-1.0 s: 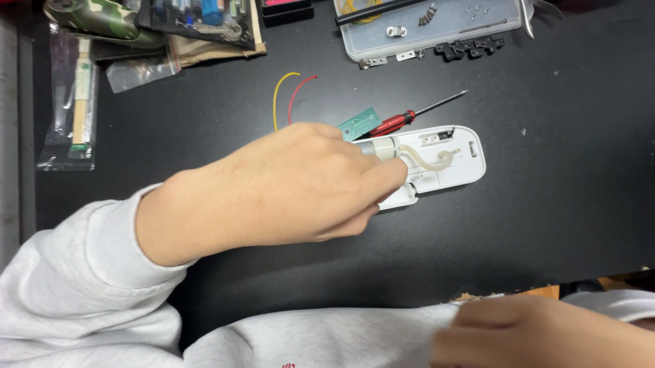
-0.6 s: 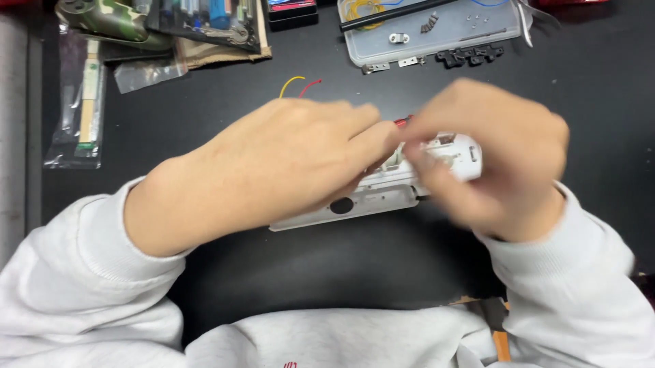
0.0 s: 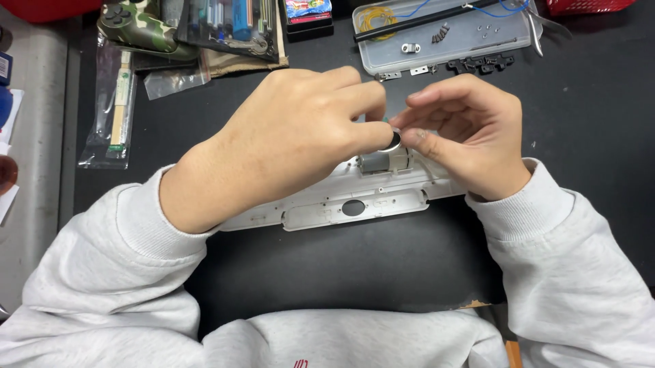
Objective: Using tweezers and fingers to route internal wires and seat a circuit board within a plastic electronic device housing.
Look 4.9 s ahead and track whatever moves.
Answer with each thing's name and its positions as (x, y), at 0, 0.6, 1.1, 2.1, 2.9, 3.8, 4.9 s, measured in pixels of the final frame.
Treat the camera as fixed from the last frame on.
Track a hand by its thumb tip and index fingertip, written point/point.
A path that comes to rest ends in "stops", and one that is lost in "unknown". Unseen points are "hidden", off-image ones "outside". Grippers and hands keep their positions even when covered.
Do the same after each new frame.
round black button with silver rim: (390, 140) (379, 145) (375, 146) (369, 155) (373, 167) hidden hidden
left hand: (350, 115)/(361, 136) (384, 161)/(373, 143) (375, 133)/(379, 135) (390, 180)/(372, 151) (372, 165)/(383, 159) (358, 200)/(355, 215) (355, 194)/(353, 206)
right hand: (401, 137)/(416, 103) (397, 142)/(416, 116) (392, 147)/(412, 121) (388, 154)/(409, 126) (392, 155)/(408, 126) (431, 98)/(427, 95) (425, 101)/(422, 100)

